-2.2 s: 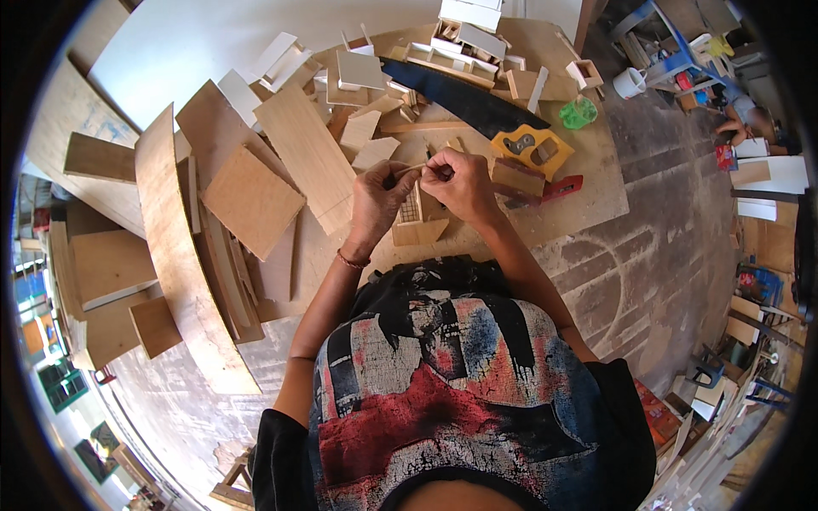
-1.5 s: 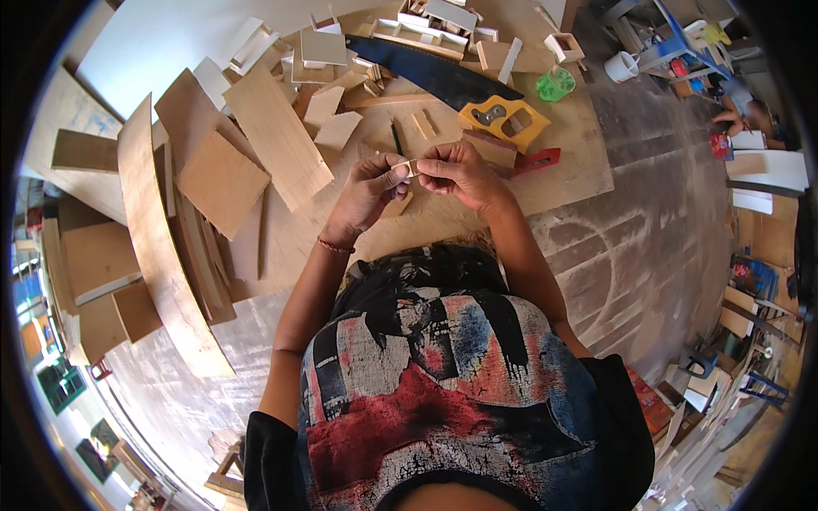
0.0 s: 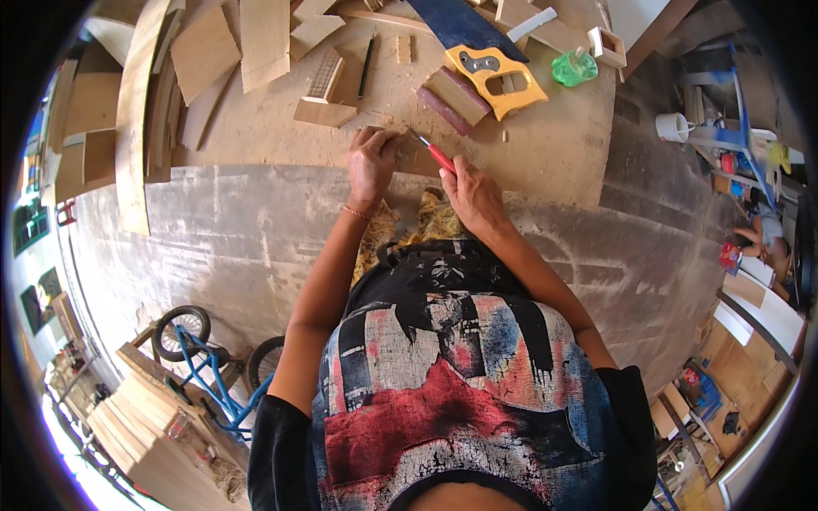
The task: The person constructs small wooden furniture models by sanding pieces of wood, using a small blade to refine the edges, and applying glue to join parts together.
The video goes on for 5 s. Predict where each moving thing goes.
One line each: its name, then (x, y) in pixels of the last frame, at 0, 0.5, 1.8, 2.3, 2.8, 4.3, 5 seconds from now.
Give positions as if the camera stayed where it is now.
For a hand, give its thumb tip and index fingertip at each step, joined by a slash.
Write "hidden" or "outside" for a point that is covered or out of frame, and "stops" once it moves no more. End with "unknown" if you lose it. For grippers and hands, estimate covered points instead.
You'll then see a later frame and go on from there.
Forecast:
small thin wood piece: (399, 135) (398, 136) (401, 135) (398, 136) (391, 131) (385, 162) (394, 174)
red utility knife: (441, 158) (438, 162) (432, 160) (440, 166) (435, 137) (412, 142) (412, 142)
left hand: (396, 141)/(396, 136) (393, 141)/(395, 135) (397, 142)/(397, 138) (393, 137)/(393, 132) (382, 136)/(386, 134) (381, 170)/(388, 137) (389, 174)/(403, 163)
right hand: (443, 172)/(457, 170) (440, 176)/(455, 174) (434, 175)/(449, 173) (445, 181)/(461, 176) (442, 156)/(453, 130) (394, 179)/(402, 173) (397, 194)/(409, 178)

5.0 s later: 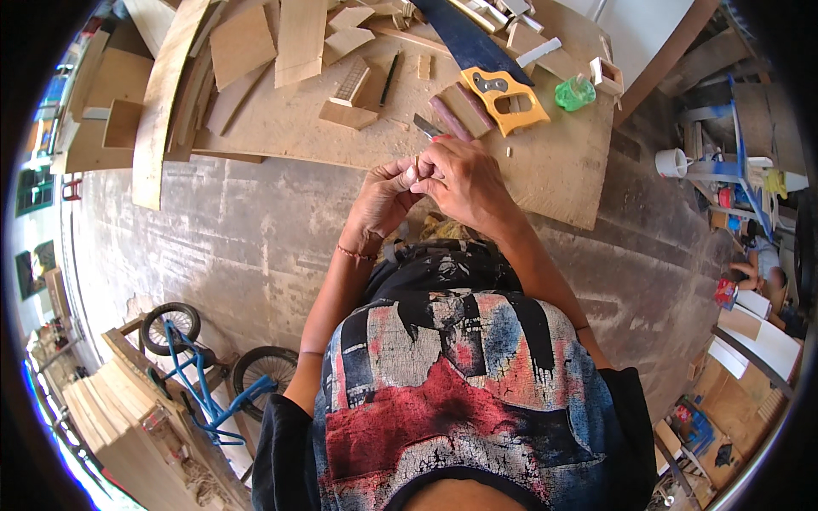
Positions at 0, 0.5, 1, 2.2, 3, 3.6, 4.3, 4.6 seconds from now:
small thin wood piece: (415, 167) (420, 157) (412, 156) (400, 155) (395, 153) (392, 158) (399, 151) (399, 152)
red utility knife: (436, 134) (436, 134) (436, 134) (433, 172) (425, 175) (425, 175) (427, 171) (430, 170)
left hand: (411, 168)/(423, 160) (411, 162)/(424, 151) (406, 159)/(410, 145) (391, 155)/(394, 157) (389, 148)/(387, 154) (386, 148)/(384, 155) (392, 145)/(394, 152) (391, 147)/(393, 153)
right hand: (416, 186)/(430, 170) (421, 180)/(436, 163) (424, 170)/(430, 154) (439, 187)/(440, 158) (426, 193)/(429, 178) (430, 196)/(429, 174) (428, 187)/(431, 174) (428, 180)/(433, 175)

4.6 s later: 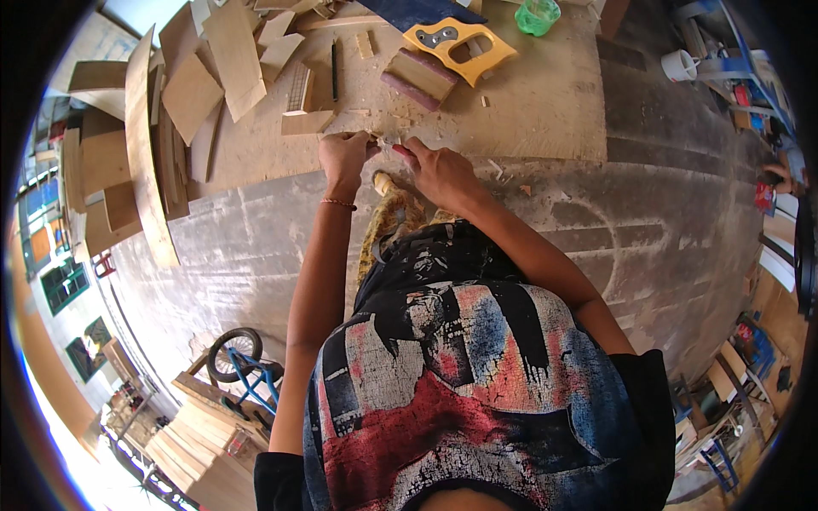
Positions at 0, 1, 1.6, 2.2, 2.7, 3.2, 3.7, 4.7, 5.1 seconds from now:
small thin wood piece: (376, 137) (373, 141) (374, 139) (375, 142) (381, 142) (371, 150) (358, 118) (368, 119) (359, 127)
red utility knife: (403, 151) (403, 158) (399, 155) (403, 155) (400, 150) (420, 123) (420, 119) (425, 119) (427, 118)
right hand: (409, 158)/(414, 150) (411, 169)/(415, 156) (408, 166)/(410, 153) (414, 165)/(411, 151) (408, 159)/(411, 150) (423, 135)/(421, 113) (434, 131)/(427, 106) (385, 113)/(388, 119) (440, 128)/(428, 104)

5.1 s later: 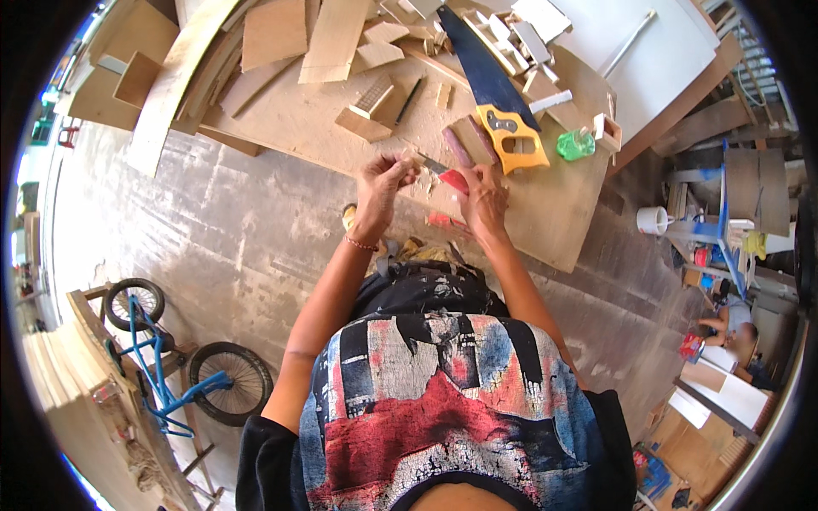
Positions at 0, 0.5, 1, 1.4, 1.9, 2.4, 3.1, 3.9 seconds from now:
red utility knife: (455, 180) (435, 194) (429, 191) (427, 191) (427, 191) (425, 191) (423, 193) (484, 193)
left hand: (408, 160)/(409, 160) (394, 165)/(392, 161) (398, 167)/(396, 164) (398, 169)/(396, 166) (395, 168)/(393, 166) (398, 170)/(396, 167) (395, 168)/(393, 166) (404, 154)/(406, 154)
right hand: (461, 193)/(464, 170) (430, 206)/(437, 201) (425, 212)/(430, 203) (421, 211)/(428, 207) (421, 208)/(425, 203) (420, 212)/(422, 207) (414, 212)/(419, 210) (482, 207)/(484, 182)

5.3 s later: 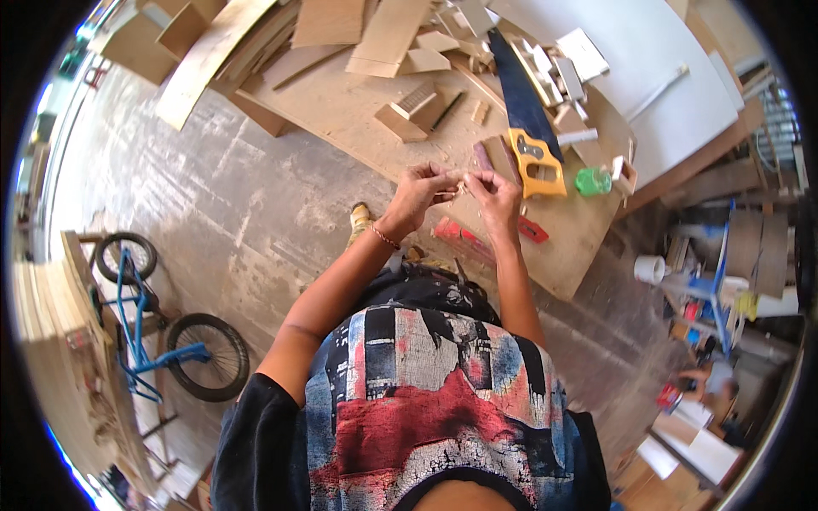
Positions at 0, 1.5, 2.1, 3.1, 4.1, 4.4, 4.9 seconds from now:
small thin wood piece: (456, 180) (441, 168) (440, 180) hidden hidden hidden (434, 184)
wooden sanding block with maroon sandpaper: (496, 160) (487, 157) (457, 170) (457, 172) (452, 174) (450, 178) (452, 181)
left hand: (450, 174)/(447, 176) (444, 167)/(444, 172) (446, 178)/(443, 188) (455, 191)/(448, 202) (450, 194)/(444, 203) (448, 196)/(443, 205) (442, 181)/(438, 192)
right hand: (466, 179)/(466, 178) (473, 171)/(488, 143) (451, 182)/(457, 154) (455, 180)/(458, 155) (451, 183)/(453, 162) (449, 188)/(453, 166) (449, 192)/(455, 169)

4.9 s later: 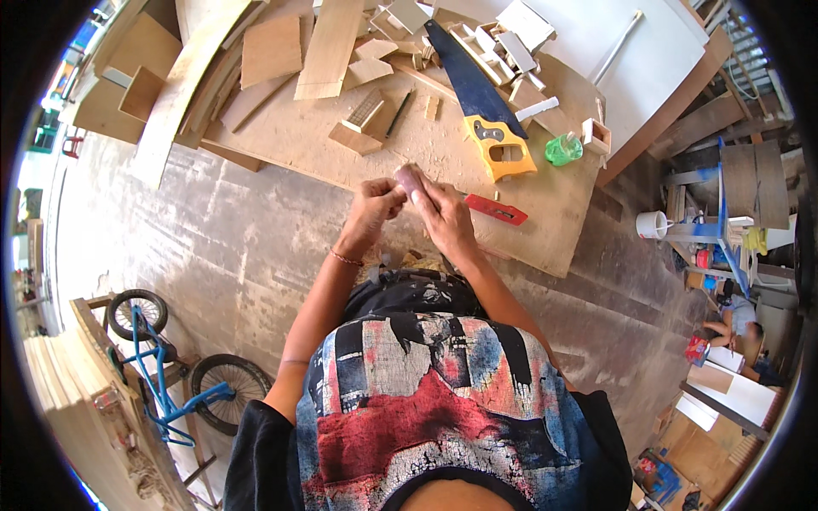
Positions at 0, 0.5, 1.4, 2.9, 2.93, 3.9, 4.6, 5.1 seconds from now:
small thin wood piece: (400, 189) (406, 192) (400, 187) (409, 172) (411, 172) (413, 179) (403, 181) (414, 181)
wooden sanding block with maroon sandpaper: (414, 184) (417, 184) (423, 193) (433, 179) (435, 179) (450, 165) (432, 180) (438, 179)
left hand: (408, 185)/(406, 196) (414, 190)/(411, 202) (405, 185)/(404, 194) (402, 171)/(407, 168) (403, 172)/(408, 169) (405, 180)/(414, 184) (405, 180)/(405, 187) (412, 181)/(413, 188)
right hand: (415, 194)/(418, 170) (419, 192)/(421, 170) (421, 201)/(425, 176) (431, 193)/(439, 165) (433, 191)/(441, 164) (439, 182)/(450, 156) (427, 199)/(431, 169) (434, 196)/(438, 168)

